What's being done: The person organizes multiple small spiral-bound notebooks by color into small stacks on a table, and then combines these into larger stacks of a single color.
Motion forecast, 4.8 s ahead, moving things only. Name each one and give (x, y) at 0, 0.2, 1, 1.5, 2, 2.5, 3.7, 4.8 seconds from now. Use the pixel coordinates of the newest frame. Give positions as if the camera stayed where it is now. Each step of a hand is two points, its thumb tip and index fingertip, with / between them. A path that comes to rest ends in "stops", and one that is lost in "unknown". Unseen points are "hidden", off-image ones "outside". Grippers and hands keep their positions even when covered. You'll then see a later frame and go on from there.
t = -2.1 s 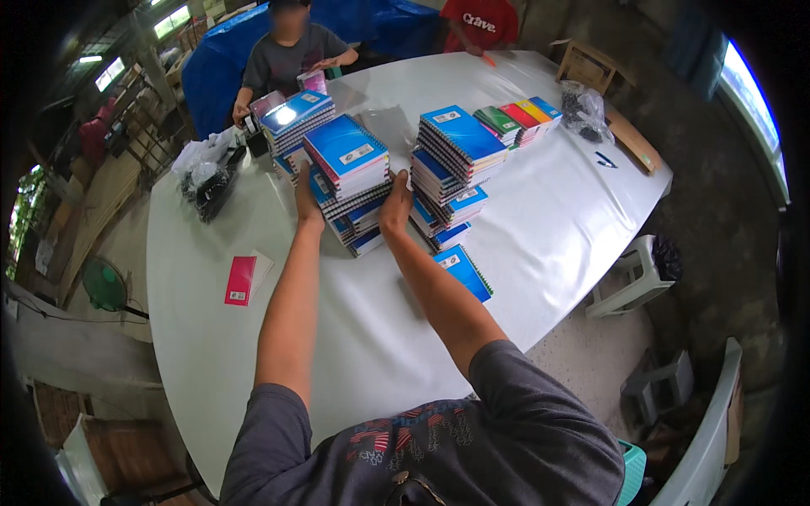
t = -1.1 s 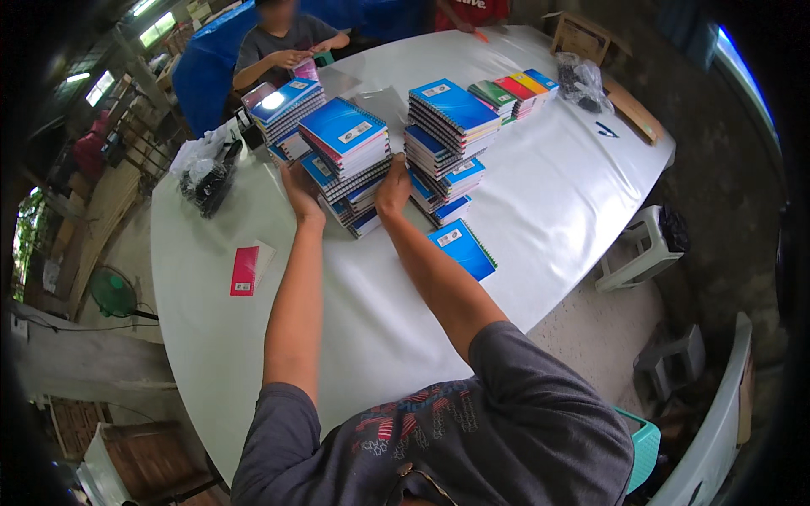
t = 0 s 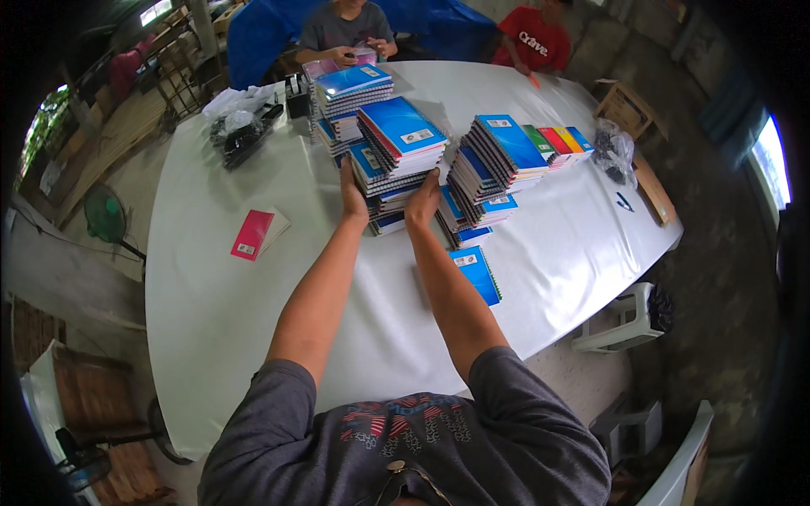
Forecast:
tall stack of blue-topped notebooks: (397, 158) (399, 160) (392, 142) stops
stack of purple notebooks: hidden hidden hidden hidden (508, 158) (508, 158) (508, 158) (457, 162)
stack of pink notebooks: hidden hidden hidden hidden (519, 150) (519, 150) (519, 150) (489, 154)
stack of green notebooks: (539, 142) (539, 142) (539, 142) (539, 142) (539, 142) (539, 142) (539, 142) (506, 152)
stack of red notebooks: (556, 142) (556, 142) (556, 142) (556, 142) (556, 142) (556, 142) (556, 142) (532, 152)
stack of yellow notebooks: (568, 140) (568, 140) (568, 140) (568, 140) (568, 140) (568, 140) (568, 140) (552, 148)
stack of blue notebooks: (581, 139) (581, 139) (581, 139) (581, 139) (581, 139) (581, 139) (581, 139) (566, 145)
left hand: (341, 159)/(358, 146) (334, 179)/(340, 169) (380, 286)/(374, 274) (380, 288)/(377, 278) (374, 290)/(370, 282) (401, 279)/(383, 272) (537, 242)/(530, 226) (432, 150)/(419, 168)
right hand: (437, 168)/(426, 166) (439, 173)/(432, 170) (387, 303)/(399, 276) (392, 343)/(392, 316) (486, 401)/(492, 378) (522, 455)/(526, 446) (618, 316)/(628, 306) (571, 137)/(567, 142)

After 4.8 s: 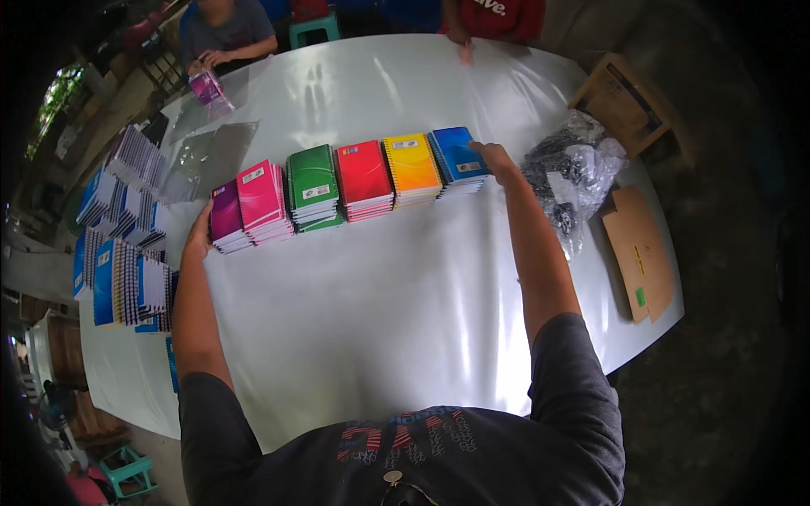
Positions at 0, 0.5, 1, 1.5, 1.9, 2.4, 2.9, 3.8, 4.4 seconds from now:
stack of purple notebooks: (228, 215) (229, 220) (228, 297) stops
stack of pink notebooks: (263, 200) (263, 206) (267, 285) (273, 296) stops
stack of green notebooks: (313, 185) (307, 192) (316, 271) (320, 278) stops
stack of red notebooks: (363, 178) (357, 184) (370, 265) (376, 274) stops
stack of yellow notebooks: (411, 167) (406, 174) (425, 254) stops
stack of blue notebooks: (458, 157) (453, 164) (474, 237) (476, 244) stops
bundle of mixed-color spiral notebooks: hidden hidden hidden (226, 276) (234, 310) (257, 299) (412, 355) (421, 349) (407, 377)
left hand: (208, 202)/(216, 215) (224, 206)/(232, 214) (222, 279)/(229, 283) (216, 272)/(206, 275) (213, 305)/(209, 293) (244, 307)/(245, 301) (278, 315)/(274, 294) (278, 321)/(271, 304) (336, 301)/(330, 281)
right hand: (464, 143)/(469, 150) (446, 158)/(456, 168) (469, 229)/(475, 229) (481, 318)/(488, 288) (411, 400)/(403, 381) (402, 390)/(388, 367) (420, 360)/(415, 348) (442, 355)/(437, 335) (412, 378)/(401, 362)

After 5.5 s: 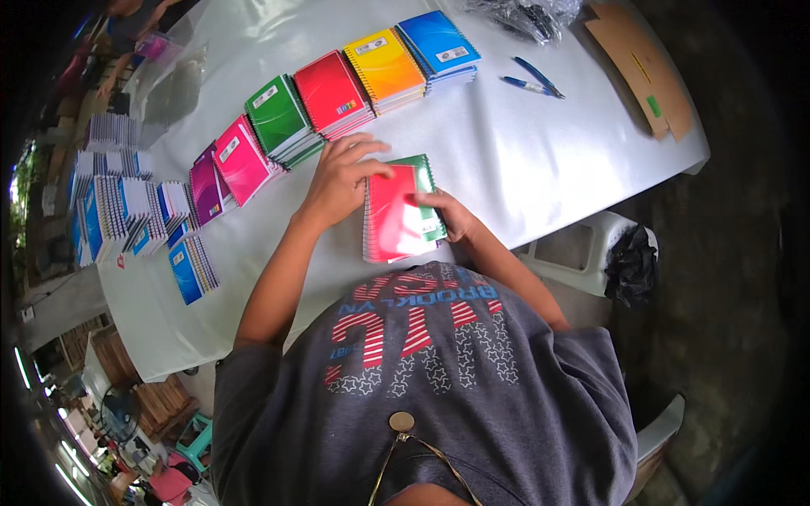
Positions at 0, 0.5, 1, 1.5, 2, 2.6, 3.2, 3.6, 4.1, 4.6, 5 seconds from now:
bundle of mixed-color spiral notebooks: (402, 209) (397, 212) (409, 189) (407, 192) (404, 188) (411, 188) (398, 201) (390, 199) (387, 196) (448, 185) (448, 176)
left hand: (360, 162)/(377, 150) (351, 151)/(354, 128) (259, 175)/(247, 149) (408, 202)/(412, 174) (364, 107)/(373, 95) (404, 89)/(396, 63) (379, 217)/(356, 164) (388, 225)/(370, 182) (398, 220)/(395, 200) (425, 158)/(407, 149) (454, 66)/(455, 51)
right hand: (419, 188)/(396, 187) (431, 177)/(403, 181) (424, 186)/(405, 183) (416, 189)/(403, 176) (439, 161)/(405, 162) (440, 162)/(407, 169) (408, 225)/(397, 175) (390, 229)/(401, 172) (386, 220)/(403, 184) (455, 187)/(446, 164) (464, 168)/(452, 157)

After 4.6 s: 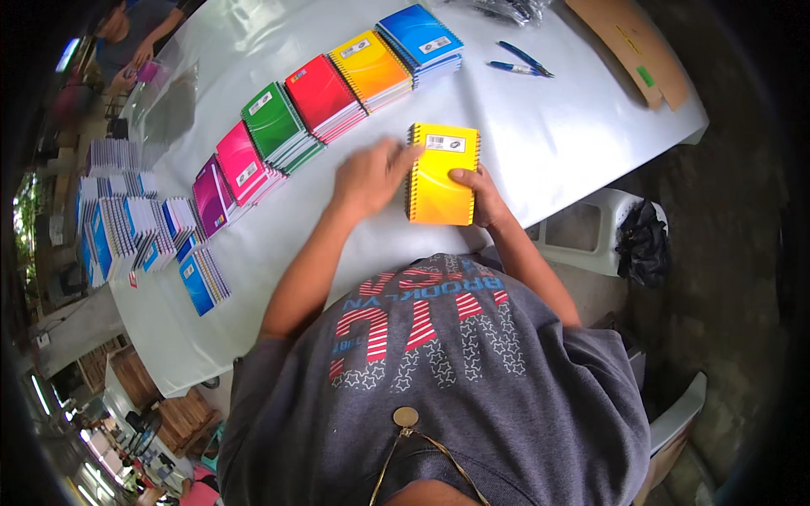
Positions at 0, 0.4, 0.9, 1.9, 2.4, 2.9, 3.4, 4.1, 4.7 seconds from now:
bundle of mixed-color spiral notebooks: (443, 175) (441, 166) (448, 163) (405, 198) (406, 197) (411, 196) (214, 260) (190, 293) (185, 293)
left hand: (415, 151)/(398, 144) (433, 56)/(432, 41) (432, 54)/(428, 27) (398, 225)/(378, 173) (409, 219)/(392, 183) (409, 229)/(406, 196) (231, 273)/(232, 262) (182, 298)/(198, 296) (199, 261)/(176, 265)
right hand: (449, 175)/(438, 154) (456, 156)/(445, 147) (464, 162)/(441, 152) (408, 243)/(416, 161) (398, 230)/(421, 169) (418, 224)/(420, 171) (390, 216)/(383, 164) (405, 210)/(389, 190) (403, 211)/(387, 191)

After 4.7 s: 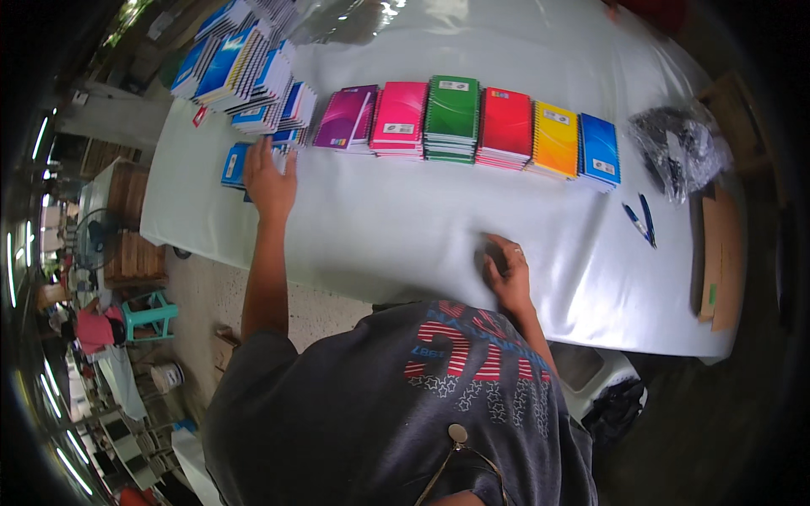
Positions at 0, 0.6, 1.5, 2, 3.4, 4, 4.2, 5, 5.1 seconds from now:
bundle of mixed-color spiral notebooks: hidden (533, 238) (504, 245) (500, 246) (498, 245) (499, 261) (543, 215) (505, 239) (504, 245)
left hand: (293, 155)/(269, 139) (442, 181)/(442, 166) (458, 214)/(465, 195) (444, 134)/(448, 111) (425, 87)/(422, 81) (462, 214)/(471, 180) (487, 240)/(484, 226) (473, 229)/(481, 191) (467, 244)/(485, 195)
right hand: (490, 260)/(492, 237) (551, 239)/(535, 206) (544, 238)/(511, 226) (524, 246)/(507, 235) (527, 238)/(507, 228) (516, 256)/(503, 241) (543, 226)/(542, 212) (505, 267)/(516, 234) (504, 273)/(521, 233)

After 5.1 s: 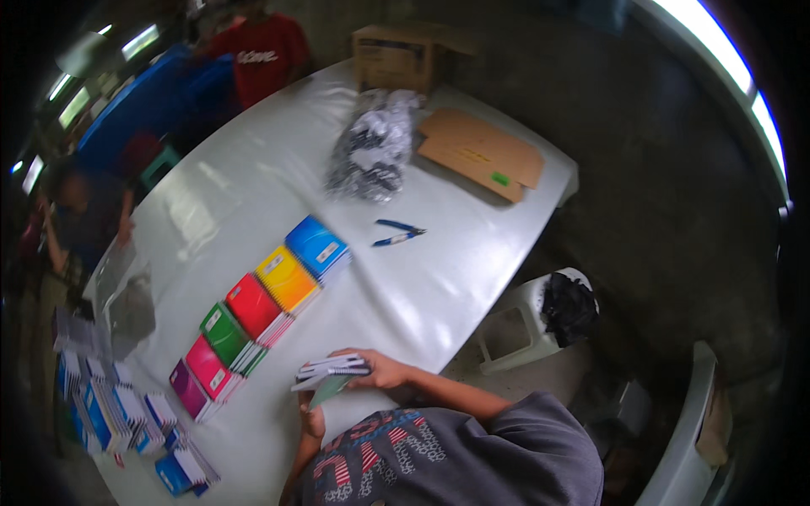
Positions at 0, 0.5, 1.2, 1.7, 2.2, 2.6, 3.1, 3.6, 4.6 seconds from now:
bundle of mixed-color spiral notebooks: (330, 376) (347, 381) (355, 348) (350, 345) (362, 368) (358, 366) (350, 353) (337, 359) (347, 351)
left hand: (306, 405)/(292, 362) (354, 399)/(325, 372) (326, 347)/(311, 333) (233, 319)/(226, 310) (281, 350)/(275, 339) (305, 364)/(300, 352) (344, 373)/(316, 352) (336, 386)/(302, 342) (356, 368)/(345, 349)
right hand: (350, 389)/(331, 357) (363, 392)/(349, 368) (357, 348)/(349, 339) (355, 343)/(346, 333) (363, 323)/(343, 338) (359, 329)/(343, 346) (357, 347)/(348, 331) (347, 378)/(341, 346) (351, 368)/(348, 338)

